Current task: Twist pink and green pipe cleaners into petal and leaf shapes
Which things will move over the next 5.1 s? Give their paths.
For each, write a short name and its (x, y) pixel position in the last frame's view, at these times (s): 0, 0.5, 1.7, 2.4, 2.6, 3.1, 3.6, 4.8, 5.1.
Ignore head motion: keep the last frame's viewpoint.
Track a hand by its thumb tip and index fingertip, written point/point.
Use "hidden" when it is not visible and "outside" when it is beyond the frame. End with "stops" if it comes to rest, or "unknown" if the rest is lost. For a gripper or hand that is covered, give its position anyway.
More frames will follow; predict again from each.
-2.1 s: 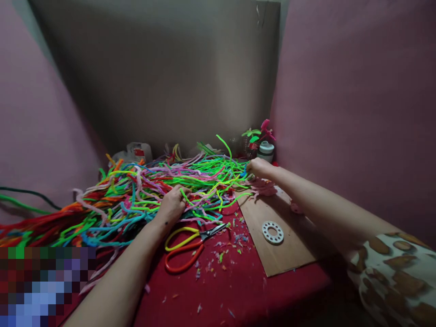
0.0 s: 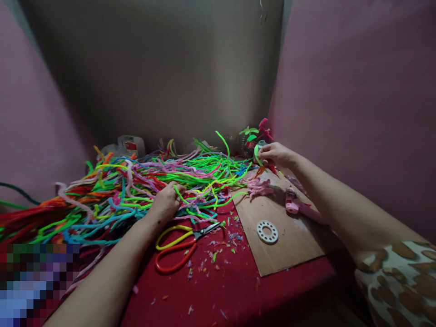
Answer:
lime green pipe cleaner: hidden hidden hidden hidden hidden (193, 183) (202, 190) (165, 173) (181, 189)
left hand: (184, 192)/(187, 194) (184, 192)/(187, 194) (181, 195)/(188, 193) (174, 189)/(184, 182) (165, 179)/(170, 173) (189, 185)/(192, 185) (199, 200)/(198, 204) (172, 170)/(178, 175) (173, 177)/(177, 180)

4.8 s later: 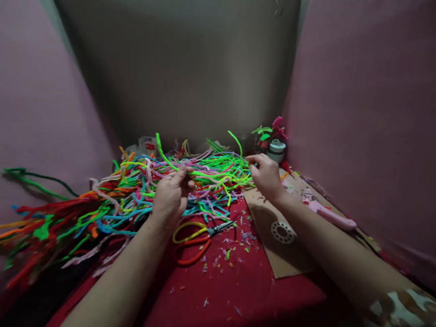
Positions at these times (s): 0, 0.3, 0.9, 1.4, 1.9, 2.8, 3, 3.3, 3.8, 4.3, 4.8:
lime green pipe cleaner: (181, 170) (195, 186) (183, 168) (176, 171) (205, 147) hidden hidden hidden hidden hidden hidden
curved green pipe cleaner: (240, 145) (241, 136) (191, 172) (190, 169) (206, 147) stops
long bright green pipe cleaner: hidden hidden hidden hidden hidden (255, 144) (238, 160) (226, 193) (200, 191) (201, 180) (196, 181)
left hand: (188, 167)/(193, 173) (188, 174)/(192, 177) (192, 166)/(194, 170) (169, 163)/(171, 164) (195, 178)/(193, 172) (210, 192)/(211, 182) (212, 182)/(209, 167) (211, 175)/(215, 177) (182, 165)/(185, 169) (209, 180)/(212, 182) (200, 179)/(203, 181)
right hand: (247, 165)/(242, 163) (238, 152)/(237, 157) (196, 177)/(197, 178) (203, 171)/(209, 178) (214, 153)/(215, 150) (268, 148)/(266, 151) (240, 163)/(244, 170) (218, 190)/(219, 196) (216, 207)/(217, 214) (225, 201)/(225, 207) (224, 211)/(227, 213)

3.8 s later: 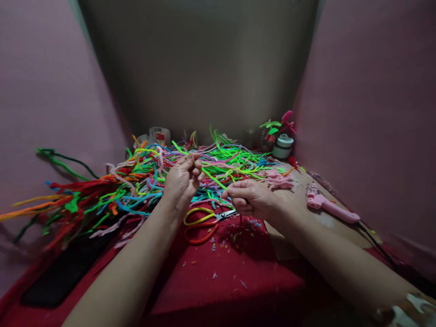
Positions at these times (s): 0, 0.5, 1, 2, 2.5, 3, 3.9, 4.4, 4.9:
scissors with red and yellow handles: (209, 222) (209, 222) (209, 222) (216, 219) (210, 220) (200, 218) (209, 209) (216, 217) (216, 218)
long bright green pipe cleaner: (211, 177) (213, 167) (208, 168) (237, 178) (237, 183) (232, 182) (246, 194) (253, 183) (251, 185)
left hand: (195, 153)/(198, 156) (221, 168)/(223, 170) (211, 166)/(214, 169) (213, 217)/(209, 219) (206, 225)/(214, 215) (186, 226)/(206, 213) (191, 222)/(212, 200) (201, 230)/(218, 207) unknown
right hand: (227, 193)/(227, 199) (235, 187)/(234, 193) (233, 196)/(236, 199) (244, 182)/(246, 186) (250, 186)/(261, 195) (250, 188)/(256, 196) (252, 196)/(252, 197) (252, 185)/(257, 195) (249, 184)/(253, 189)

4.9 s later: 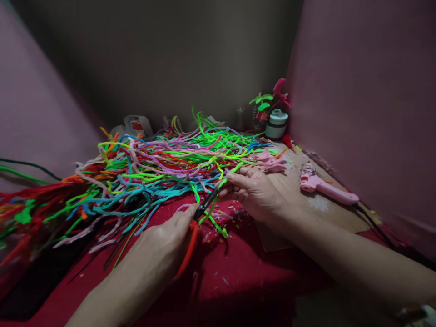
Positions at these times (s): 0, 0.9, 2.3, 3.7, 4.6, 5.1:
long bright green pipe cleaner: (229, 175) (228, 181) (229, 180) (233, 163) (213, 185) (211, 178)
right hand: (226, 174)/(231, 180) (227, 183)/(230, 185) (224, 183)/(231, 185) (241, 162)/(252, 161) (236, 165)/(234, 166) (222, 179)/(219, 176)

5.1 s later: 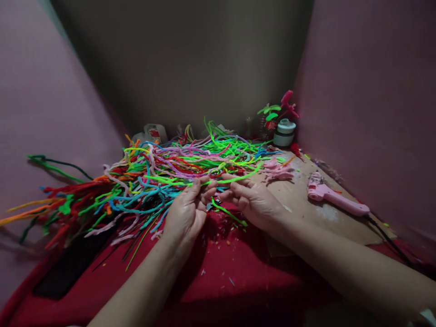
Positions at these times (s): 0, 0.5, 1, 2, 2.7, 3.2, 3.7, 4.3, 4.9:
long bright green pipe cleaner: (221, 182) (229, 190) (232, 185) (216, 178) (214, 176) (215, 180) (215, 182) (213, 179) (212, 178)
left hand: (200, 180)/(205, 181) (218, 185)/(221, 188) (235, 184)/(234, 197) (225, 181)/(222, 183) (220, 174)/(212, 186) (224, 178)/(211, 192) (224, 180)/(208, 192) (220, 180)/(214, 186) (220, 181)/(209, 185)
right hand: (232, 183)/(228, 181) (229, 189)/(225, 183) (227, 209)/(231, 212) (225, 197)/(223, 205) (224, 190)/(224, 190) (221, 194)/(227, 202) (221, 199)/(222, 202) (216, 190)/(216, 196) (219, 191)/(223, 199)

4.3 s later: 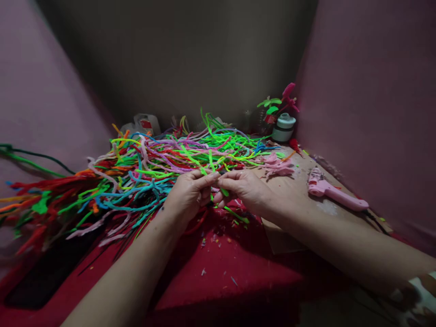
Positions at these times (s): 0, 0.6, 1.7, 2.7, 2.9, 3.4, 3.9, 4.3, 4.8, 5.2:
long bright green pipe cleaner: (214, 174) (213, 173) (215, 174) (217, 181) (217, 181) (213, 181) (212, 184) (218, 189) (220, 184) (221, 192)
left hand: (222, 175)/(214, 181) (222, 176)/(209, 181) (220, 180)/(222, 177) (220, 178)/(217, 177) (224, 182)/(221, 179) (220, 177)/(212, 187) (218, 183)/(213, 195) (220, 187)/(212, 198) (220, 181)/(216, 190) (221, 183)/(217, 188)
right hand: (217, 186)/(217, 193) (220, 186)/(225, 196) (223, 181)/(226, 191) (231, 182)/(229, 191) (227, 180)/(230, 191) (223, 184)/(225, 193) (224, 184)/(217, 183) (222, 187)/(223, 196) (222, 191)/(225, 198) (220, 191)/(225, 198)

